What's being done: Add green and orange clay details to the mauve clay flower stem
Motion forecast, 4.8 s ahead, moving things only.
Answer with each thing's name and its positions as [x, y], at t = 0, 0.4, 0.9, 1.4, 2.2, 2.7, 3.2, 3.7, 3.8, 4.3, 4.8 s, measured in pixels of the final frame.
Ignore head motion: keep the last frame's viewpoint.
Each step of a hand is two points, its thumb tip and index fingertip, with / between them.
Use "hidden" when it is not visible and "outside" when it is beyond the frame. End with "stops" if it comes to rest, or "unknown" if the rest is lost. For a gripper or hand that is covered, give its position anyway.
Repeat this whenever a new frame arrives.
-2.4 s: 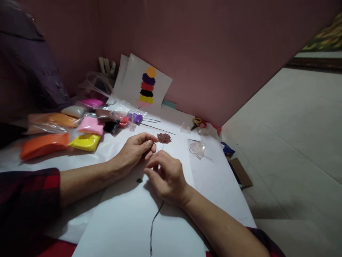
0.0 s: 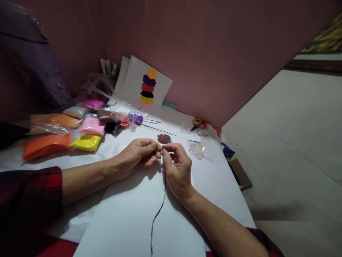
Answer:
small green clay pieces: [157, 150] [159, 152] [151, 152] [155, 153] [147, 140] hidden hidden hidden hidden [135, 136] [136, 134]
clear plastic fork: hidden hidden hidden hidden [157, 154] [157, 154] [157, 154] [157, 154] [157, 154] [151, 141] [151, 141]
left hand: [160, 143]/[160, 151] [163, 145]/[164, 152] [154, 136]/[165, 149] [156, 161]/[165, 150] [155, 141]/[155, 140] [157, 132]/[152, 147] [149, 131]/[150, 139] [150, 136]/[150, 140] [148, 135]/[148, 138] [149, 128]/[148, 142] [149, 129]/[149, 137]
right hand: [164, 150]/[162, 149] [163, 152]/[160, 148] [151, 162]/[148, 163] [169, 152]/[161, 150] [167, 151]/[161, 150] [167, 152]/[161, 151] [171, 144]/[167, 147] [168, 141]/[167, 148] [165, 145]/[165, 153] [158, 145]/[153, 146] [155, 149]/[152, 146]

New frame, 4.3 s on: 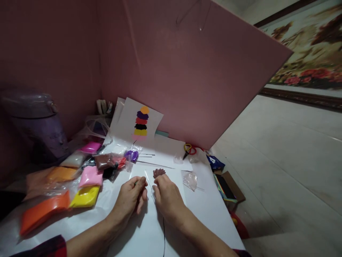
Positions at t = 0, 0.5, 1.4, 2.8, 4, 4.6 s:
clear plastic fork: [149, 180] [149, 178] [167, 167] [162, 170] stops
right hand: [156, 186]/[152, 187] [154, 189]/[150, 185] [165, 158]/[169, 160] [160, 163]/[164, 163] stops

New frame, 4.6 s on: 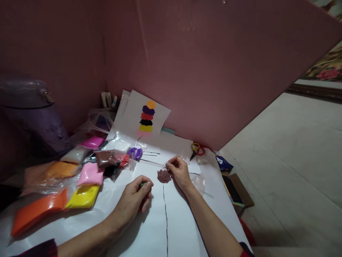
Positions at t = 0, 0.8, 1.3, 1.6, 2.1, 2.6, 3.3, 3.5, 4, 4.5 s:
small green clay pieces: [143, 184] [142, 184] [143, 186] [141, 184] [144, 186] [150, 190] [149, 204] [150, 204] [157, 201] [154, 203]
clear plastic fork: [167, 169] [172, 170] [177, 173] [183, 178] [154, 216] [152, 239] stops
left hand: [155, 179]/[151, 190] [155, 179]/[152, 187] [155, 184]/[153, 190] [154, 181]/[152, 185] [144, 173]/[152, 179] [151, 194]/[156, 181] [153, 185]/[158, 187] [153, 184]/[161, 188] [154, 185]/[162, 191] [151, 180]/[160, 189]
right hand: [166, 163]/[170, 163] [170, 161]/[173, 162] [175, 159]/[176, 163] [182, 174]/[183, 178] [158, 201]/[153, 206] [166, 202]/[159, 201] [154, 211]/[148, 197] [156, 209]/[150, 195] [156, 213]/[149, 217] [153, 215]/[146, 217]

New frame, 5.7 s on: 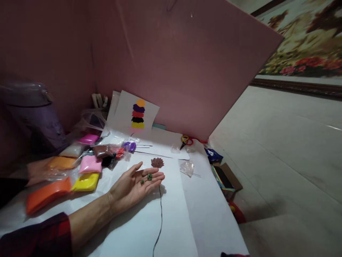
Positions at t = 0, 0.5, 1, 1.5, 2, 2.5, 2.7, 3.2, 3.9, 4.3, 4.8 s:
small green clay pieces: [148, 177] [150, 177] [146, 174] [142, 171] [138, 168] [139, 168] [139, 168] hidden hidden hidden hidden
left hand: [145, 165]/[157, 169] [151, 174]/[158, 171] [153, 178]/[157, 170] [148, 171]/[151, 168] [141, 164]/[146, 163] [140, 157]/[143, 169] [141, 162]/[146, 164] [146, 166]/[149, 167] [147, 166]/[146, 168] [146, 161]/[146, 169] [151, 172]/[153, 170]

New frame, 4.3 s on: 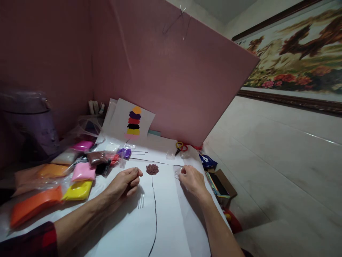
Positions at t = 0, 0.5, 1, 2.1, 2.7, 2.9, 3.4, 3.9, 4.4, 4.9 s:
small green clay pieces: hidden hidden [143, 183] [148, 188] [154, 185] [153, 188] [152, 191] [153, 194] [148, 202] [150, 199]
small clear plastic bag: [178, 173] [178, 172] [160, 174] [155, 181] [155, 182] [152, 186] [150, 188] [152, 192] [147, 200] [148, 198]
left hand: [141, 168]/[140, 176] [146, 178]/[147, 176] [148, 180]/[155, 175] [142, 159]/[152, 177] [153, 178]/[155, 176] [148, 181]/[155, 178] [149, 175]/[148, 179] [148, 179]/[146, 184] [151, 185]/[148, 191] [149, 183]/[147, 189]
right hand: [184, 174]/[182, 175] [183, 165]/[181, 169] [164, 177]/[159, 183] [157, 187]/[154, 193] [161, 183]/[157, 188] [160, 185]/[153, 187] [156, 183]/[156, 185] [159, 180]/[158, 186] [153, 185]/[154, 191] [154, 184]/[155, 190]

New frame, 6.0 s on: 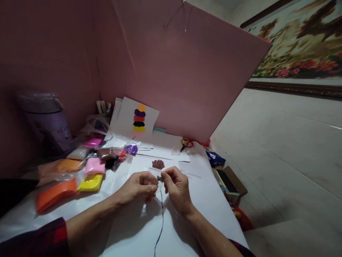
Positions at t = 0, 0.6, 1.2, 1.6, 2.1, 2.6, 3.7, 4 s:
small green clay pieces: [159, 178] [190, 159] [187, 162] stops
small clear plastic bag: [157, 177] [187, 163] stops
left hand: [160, 187]/[155, 185] [152, 169]/[149, 170] [145, 170]/[143, 175] [103, 144]/[104, 148] [70, 143]/[77, 143] [77, 143]/[79, 146] [67, 164]/[66, 161] [71, 164]/[73, 160]
right hand: [162, 172]/[162, 178] [193, 155]/[193, 160] [175, 166]/[170, 164] [172, 167]/[168, 168] stops

